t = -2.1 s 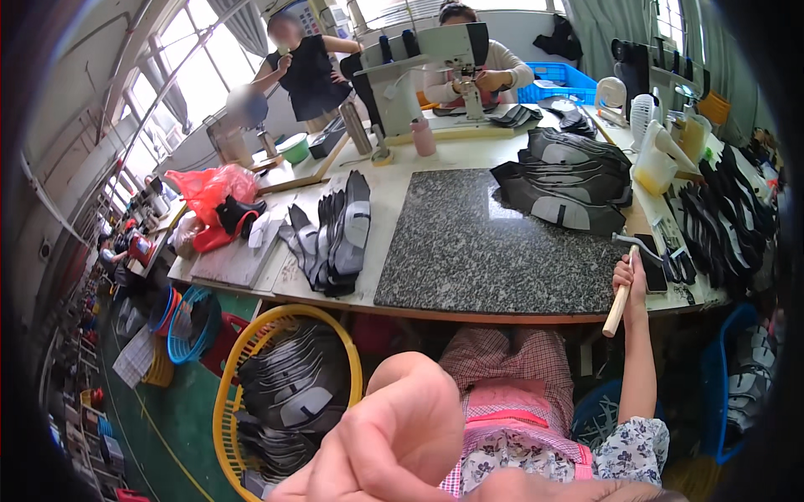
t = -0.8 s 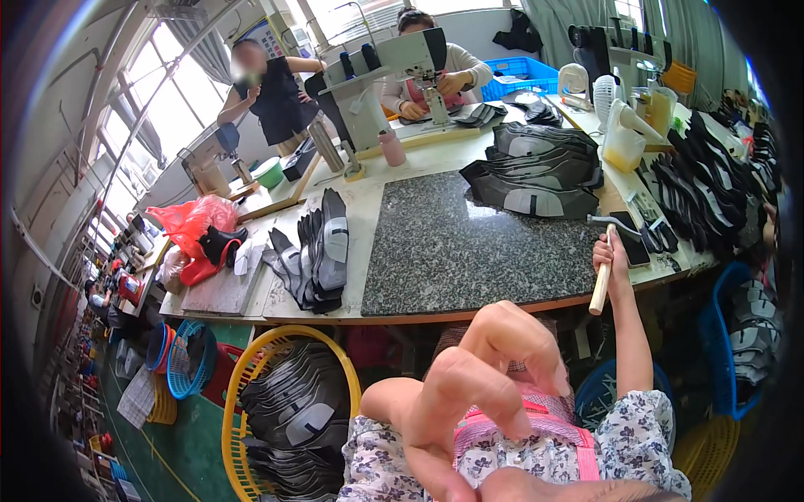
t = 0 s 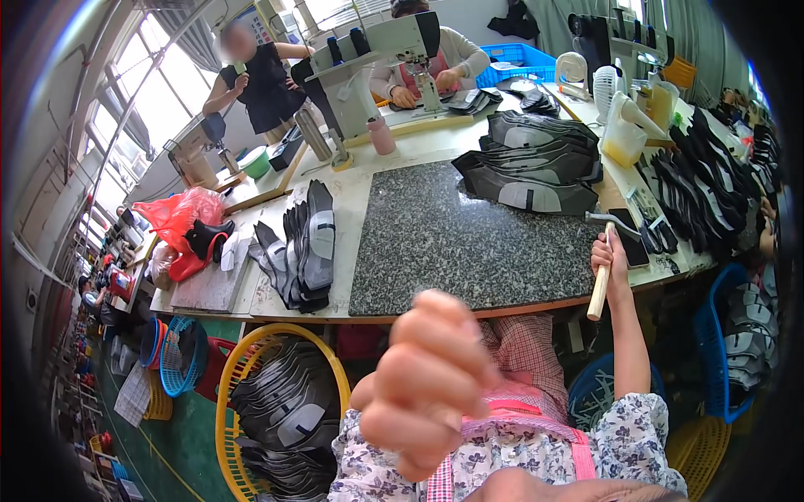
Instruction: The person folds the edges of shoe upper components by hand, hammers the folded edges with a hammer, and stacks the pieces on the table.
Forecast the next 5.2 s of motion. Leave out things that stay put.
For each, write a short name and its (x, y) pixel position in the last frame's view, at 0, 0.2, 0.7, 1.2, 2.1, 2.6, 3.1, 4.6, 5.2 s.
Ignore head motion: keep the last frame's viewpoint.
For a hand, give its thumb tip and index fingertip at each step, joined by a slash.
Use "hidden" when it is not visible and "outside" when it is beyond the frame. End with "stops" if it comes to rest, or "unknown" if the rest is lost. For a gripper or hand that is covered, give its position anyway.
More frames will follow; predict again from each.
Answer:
hammer with wooden handle: (605, 255) (609, 258) (609, 257) (608, 256) (617, 252) (602, 216) (613, 256) (558, 166) (576, 173)
black and grey shoe upper piece: hidden hidden hidden hidden hidden hidden hidden (392, 196) (514, 308)
left hand: (474, 485)/(466, 438) (524, 440)/(502, 429) (524, 376)/(506, 373) (555, 312)/(556, 321) (674, 410)/(663, 386) (660, 359)/(645, 349) (568, 290)/(571, 282) (341, 165)/(328, 161) (523, 293)/(526, 288)
right hand: (612, 228)/(607, 237) (614, 232)/(609, 239) (615, 232)/(610, 240) (614, 232)/(610, 240) (616, 231)/(613, 239) (619, 232)/(616, 240) (619, 237)/(616, 244) (560, 176)/(565, 188) (576, 183)/(578, 194)

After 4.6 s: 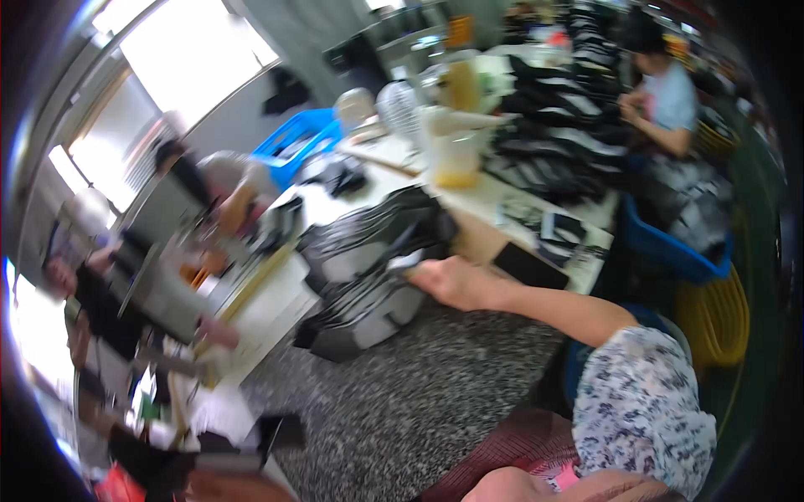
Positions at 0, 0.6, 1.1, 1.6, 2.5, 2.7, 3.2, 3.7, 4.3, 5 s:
hammer with wooden handle: (408, 264) (436, 274) (506, 382) (527, 392) (510, 393) (512, 394) (514, 393) (517, 366) (516, 394) (500, 412)
black and grey shoe upper piece: (270, 439) (469, 444) (469, 428) (475, 436) (470, 445) (470, 445) (477, 445) (478, 444) (485, 444) (478, 454)
left hand: (204, 448)/(191, 452) (466, 425)/(465, 417) (471, 408)/(467, 390) (479, 393)/(480, 386) (472, 416)/(478, 396) (471, 413)/(474, 398) (474, 419)/(475, 403) (477, 421)/(474, 408) (472, 436)/(474, 418) (461, 450)/(462, 440)
right hand: (419, 278)/(433, 279) (444, 292)/(453, 290) (520, 390)/(528, 392) (535, 401)/(537, 396) (531, 390)/(529, 387) (524, 391)/(529, 383) (523, 395)/(530, 385) (519, 382)/(522, 369) (519, 399)/(523, 387) (511, 414)/(518, 400)

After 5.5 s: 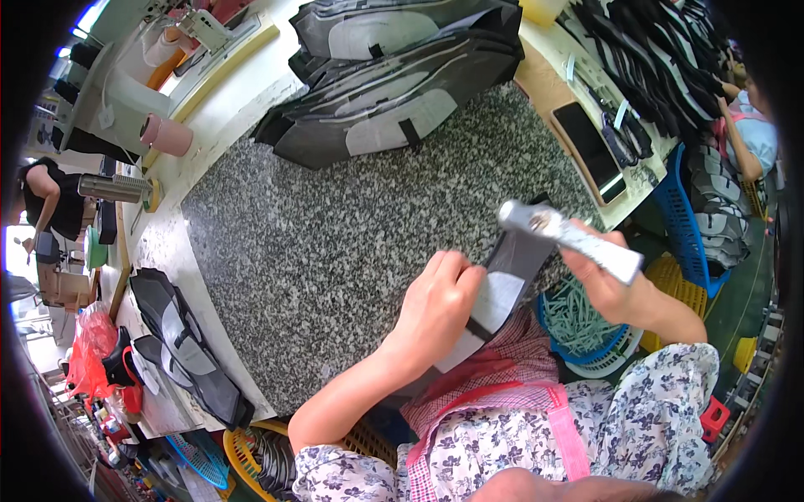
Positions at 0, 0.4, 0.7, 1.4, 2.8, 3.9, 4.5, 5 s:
hammer with wooden handle: (568, 238) (540, 239) (526, 259) (518, 268) (547, 164) (548, 157) (542, 163) (535, 169)
black and grey shoe upper piece: (492, 305) (495, 297) (497, 300) (487, 315) (481, 241) (476, 248) (474, 246) (467, 258)
left hand: (471, 288)/(477, 275) (461, 304)/(470, 279) (462, 317)/(473, 278) (455, 317)/(457, 306) (451, 237)/(445, 234) (453, 241)/(444, 236) (451, 242)/(444, 236) (443, 247)/(435, 244)
right hand: (561, 260)/(551, 247) (558, 255)/(560, 248) (549, 272)/(552, 258) (533, 290)/(535, 274) (559, 161)/(548, 180) (559, 161)/(555, 172) (552, 171)/(545, 173) (543, 181)/(533, 173)

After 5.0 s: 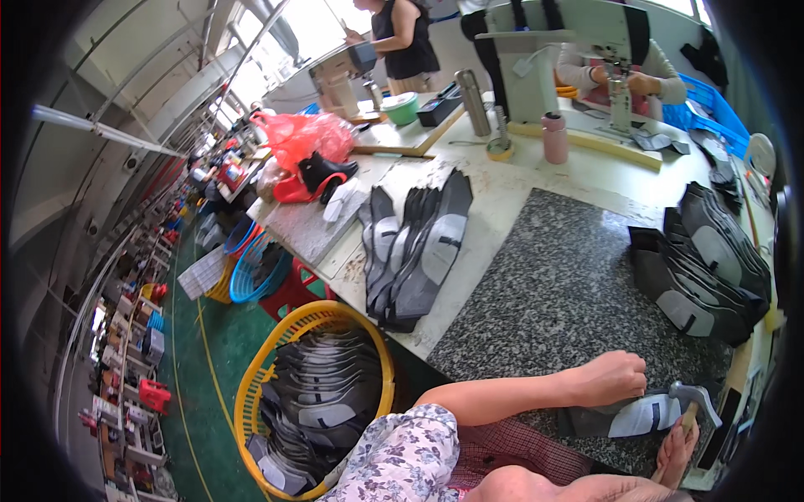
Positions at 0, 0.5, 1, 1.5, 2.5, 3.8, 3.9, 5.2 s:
hammer with wooden handle: (688, 417) (678, 430) (675, 435) (676, 429) stops
left hand: (637, 397)/(636, 391) (506, 451)/(508, 449) (540, 389)/(547, 376) (541, 385)/(547, 372) (507, 327)/(507, 312) (545, 389)/(550, 375) (546, 390)/(551, 376) (528, 474)/(547, 464)
right hand: (685, 428)/(684, 420) (671, 428)/(672, 423) (669, 431)/(668, 433) (668, 423)/(667, 426) (675, 413)/(673, 418) (675, 416)/(672, 420) (675, 415)/(672, 420) (667, 417)/(666, 423)

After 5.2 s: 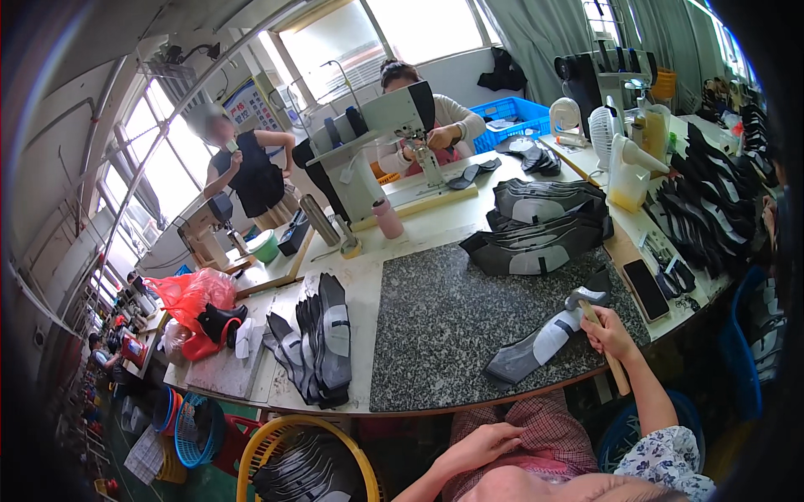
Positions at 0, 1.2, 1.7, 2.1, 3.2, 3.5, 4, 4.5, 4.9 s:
hammer with wooden handle: (594, 323) (575, 332) (568, 340) (570, 342) (569, 347) (562, 359) (546, 394) (540, 387) (550, 383)
black and grey shoe upper piece: (553, 336) (564, 347) (563, 356) (561, 359) (557, 363) (555, 367) (558, 352) stops
left hand: (517, 442)/(525, 427) (539, 365)/(539, 353) (533, 382)/(539, 358) (527, 376)/(532, 366) (512, 396)/(518, 381) (508, 396)/(512, 385) (506, 398)/(505, 388) (501, 403)/(503, 391) (500, 406)/(502, 395)
right hand: (581, 324)/(586, 328) (583, 337)/(577, 330) (580, 347)/(575, 338) (583, 358)/(575, 346) (570, 358)/(561, 348) (568, 370)/(565, 356) (561, 403)/(550, 386) (556, 396)/(546, 377) (552, 398)/(546, 378)

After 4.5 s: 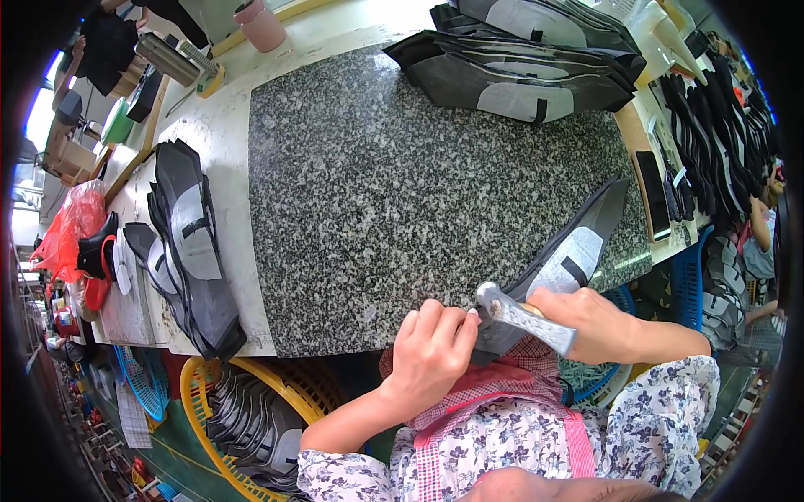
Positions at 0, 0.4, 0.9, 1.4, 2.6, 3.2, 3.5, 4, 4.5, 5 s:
hammer with wooden handle: (525, 316) (542, 316) (545, 290) (662, 189) (525, 59) (612, 257) (609, 274) (596, 272) (600, 273) (596, 260)
black and grey shoe upper piece: (562, 269) (566, 267) (580, 257) (175, 265) (191, 234) (191, 234) (191, 234) (191, 234) (191, 234) hidden
black and grey shoe upper piece: hidden hidden hidden hidden (601, 348) (509, 306) (507, 307) (523, 311) (531, 306) (548, 300)
left hand: (467, 331)/(469, 315) (465, 335)/(468, 319) (524, 340)/(536, 313) (184, 303)/(178, 285) (571, 364)/(555, 341) (511, 274)/(516, 241) (554, 258)/(556, 236) (539, 271)/(555, 255) (554, 265)/(556, 255) (557, 264)/(563, 257)
right hand: (545, 332)/(536, 306) (541, 337)/(538, 310) (553, 316)/(536, 291) (665, 185)/(644, 189) (512, 65)/(532, 52) (616, 274)/(615, 274) (611, 290)/(609, 289) (614, 286)/(614, 269) (610, 289)/(608, 282) (599, 282)/(598, 276)

